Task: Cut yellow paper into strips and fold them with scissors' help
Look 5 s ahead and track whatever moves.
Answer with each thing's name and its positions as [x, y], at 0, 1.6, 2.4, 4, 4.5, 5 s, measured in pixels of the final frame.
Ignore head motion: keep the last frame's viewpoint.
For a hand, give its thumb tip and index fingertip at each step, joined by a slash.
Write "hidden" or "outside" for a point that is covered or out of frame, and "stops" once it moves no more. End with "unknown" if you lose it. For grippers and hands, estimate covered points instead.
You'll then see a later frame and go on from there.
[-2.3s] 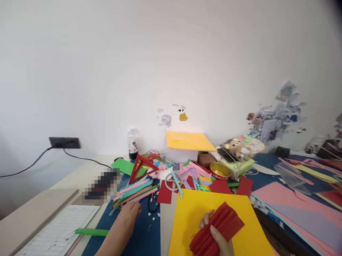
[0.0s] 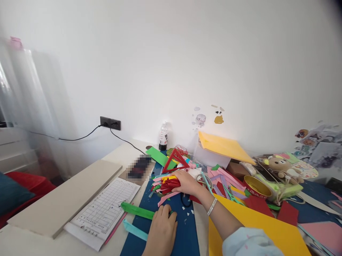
bundle of red and yellow paper strips: [171, 185] [177, 188] stops
yellow paper sheet: [256, 231] hidden outside outside outside outside

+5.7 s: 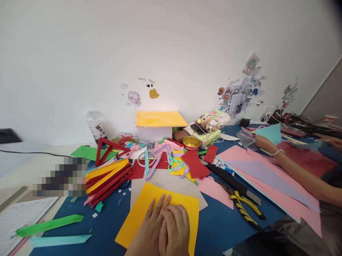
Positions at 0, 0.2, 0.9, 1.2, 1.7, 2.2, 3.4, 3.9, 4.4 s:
yellow paper sheet: [160, 219] [161, 222] [167, 226] [166, 224] [166, 222] [165, 221] [164, 223] [116, 155] [129, 146]
left hand: [170, 227]/[182, 210] [167, 226]/[178, 207] [133, 221]/[140, 200] [135, 220]/[140, 199] [140, 254]/[145, 218] outside/[155, 225] outside/[154, 225] [90, 168]/[97, 175] [109, 151]/[116, 150]
right hand: [166, 225]/[161, 212] [168, 224]/[162, 214] [129, 234]/[125, 223] [152, 230]/[150, 220] [161, 237]/[155, 225] [170, 249]/[163, 239] [167, 251]/[160, 235] unknown

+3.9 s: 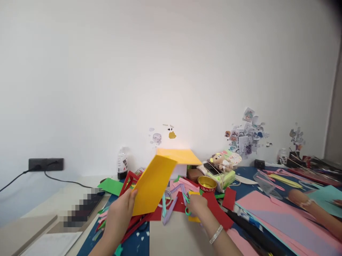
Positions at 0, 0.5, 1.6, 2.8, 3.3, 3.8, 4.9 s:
yellow paper sheet: [152, 185] [154, 179] [161, 182] [153, 175] [167, 176] [159, 173] [171, 175]
mint green scissors: hidden hidden [182, 183] [190, 178] [186, 180] [184, 190] [188, 207]
left hand: [136, 193]/[136, 202] [140, 182]/[143, 183] [151, 184]/[146, 181] [151, 185]/[141, 183] [162, 193]/[156, 181] [147, 183]/[142, 175] [157, 199]/[161, 185]

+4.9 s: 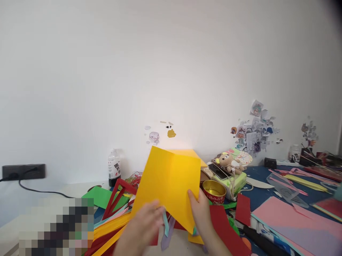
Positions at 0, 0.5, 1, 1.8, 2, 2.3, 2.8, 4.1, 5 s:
yellow paper sheet: [170, 185] [149, 190] [156, 217] [157, 224] [155, 229] [156, 237] [176, 212] [166, 183] [164, 198]
left hand: [148, 225]/[155, 202] [148, 207]/[126, 185] unknown
right hand: [189, 189]/[186, 188] [183, 205]/[178, 197] [174, 221]/[163, 215] [175, 207]/[168, 202] [173, 210]/[165, 204] [174, 209]/[166, 203] [189, 192]/[185, 187] [203, 186]/[190, 175] [184, 203]/[177, 190]

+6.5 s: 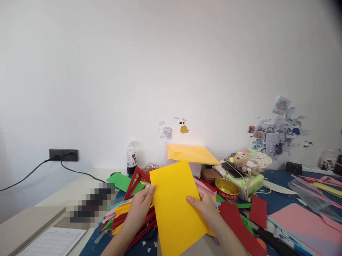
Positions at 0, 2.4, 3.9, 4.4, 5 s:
yellow paper sheet: [177, 206] [183, 196] hidden [141, 163] [148, 165]
mint green scissors: [206, 215] [206, 215] [203, 204] [204, 183] [177, 213]
right hand: [189, 197]/[185, 192] [196, 187]/[188, 181] [213, 209]/[208, 206] [213, 191]/[211, 179] [173, 225]/[171, 209]

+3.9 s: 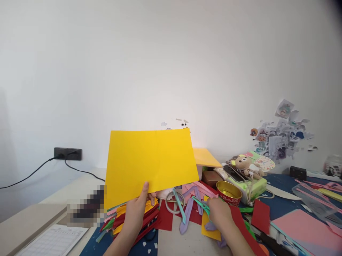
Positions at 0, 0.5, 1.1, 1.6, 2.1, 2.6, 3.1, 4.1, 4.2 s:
yellow paper sheet: hidden [142, 163] [149, 165] [163, 171] [164, 171] [163, 170] [163, 168] [163, 163] [163, 163]
mint green scissors: [203, 206] [205, 185] [177, 214] [177, 214] [179, 214] [180, 214] [178, 217] [178, 213] [178, 213]
right hand: [214, 212]/[208, 208] [213, 193]/[211, 181] [173, 226]/[171, 210] [174, 220]/[168, 209] [176, 218]/[169, 209] [175, 220]/[168, 206] [172, 226]/[169, 213] [169, 225]/[168, 212] [169, 225]/[168, 212]

